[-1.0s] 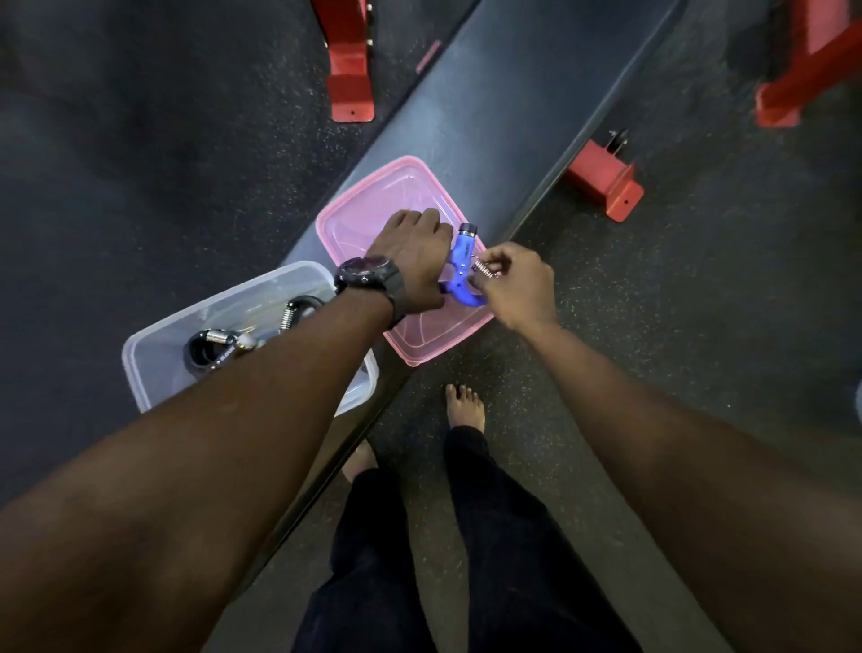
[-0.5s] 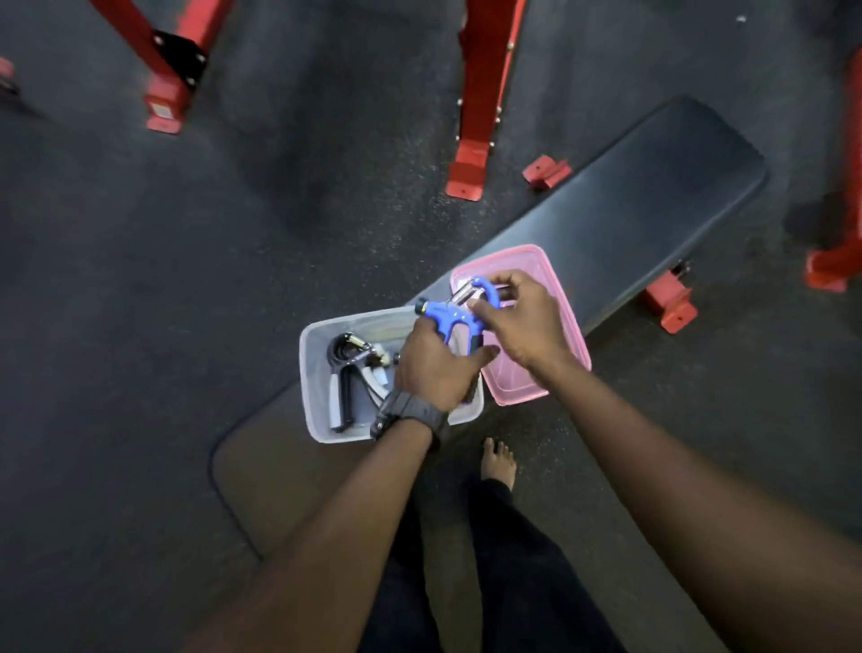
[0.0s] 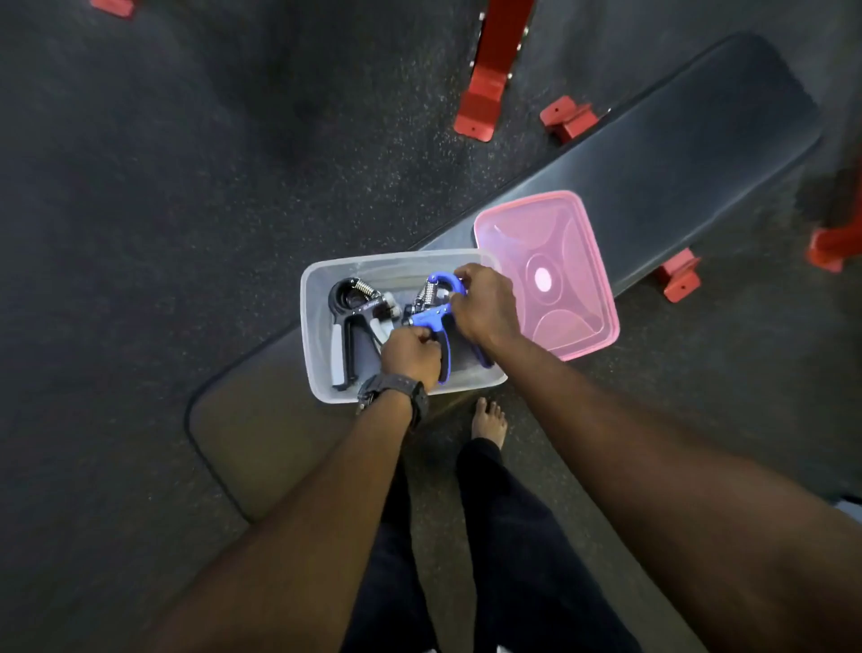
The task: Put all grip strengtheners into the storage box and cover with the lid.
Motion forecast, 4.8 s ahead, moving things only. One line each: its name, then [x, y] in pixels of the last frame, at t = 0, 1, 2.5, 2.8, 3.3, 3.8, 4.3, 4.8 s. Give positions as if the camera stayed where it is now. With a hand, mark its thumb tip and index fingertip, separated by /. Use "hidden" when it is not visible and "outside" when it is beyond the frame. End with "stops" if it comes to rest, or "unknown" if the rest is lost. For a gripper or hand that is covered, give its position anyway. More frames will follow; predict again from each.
pink plastic lid: [545, 277] [545, 277] [500, 273] [484, 262] [412, 322] [400, 324] [405, 323] [409, 324]
left hand: [432, 347]/[440, 354] [599, 249]/[590, 247] [511, 263]/[503, 242] [453, 283]/[439, 256] [425, 390]/[434, 391] [400, 388]/[408, 394] [424, 386]/[429, 391] [436, 386]/[443, 392]
right hand: [457, 294]/[454, 284] [637, 257]/[631, 253] [517, 262]/[502, 299] [520, 223]/[523, 235] [380, 268]/[389, 246] [386, 274]/[395, 250] [405, 267]/[406, 241] [432, 260]/[454, 251]

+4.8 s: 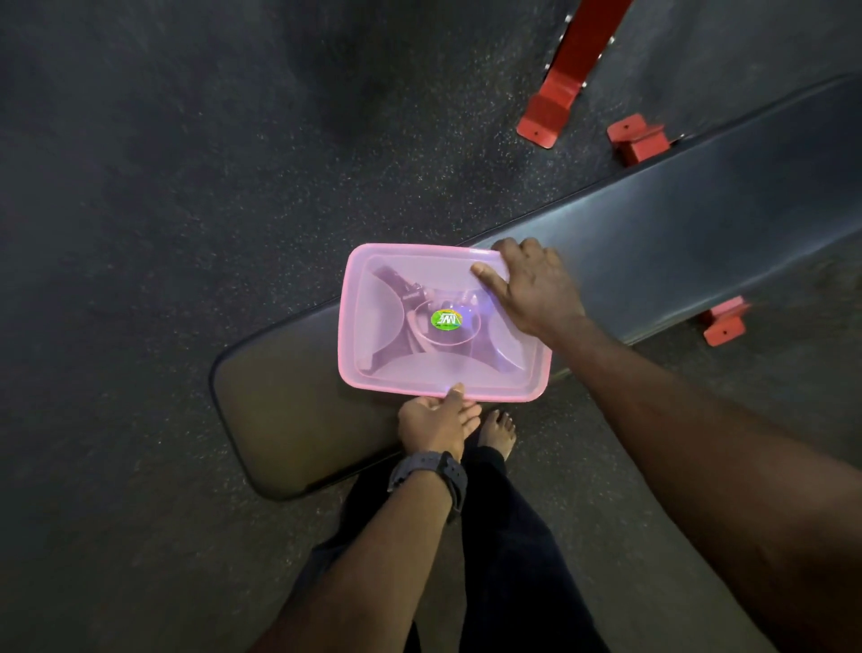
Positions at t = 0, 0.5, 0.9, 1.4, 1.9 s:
left hand: [462, 389]/[467, 397] [555, 379]/[499, 382] [510, 381]/[489, 389] [422, 327]/[405, 267] [373, 193]/[340, 122]
right hand: [482, 262]/[503, 256] [480, 267]/[500, 252] [479, 266]/[506, 252] [457, 322]/[500, 269] [465, 202]/[511, 176]

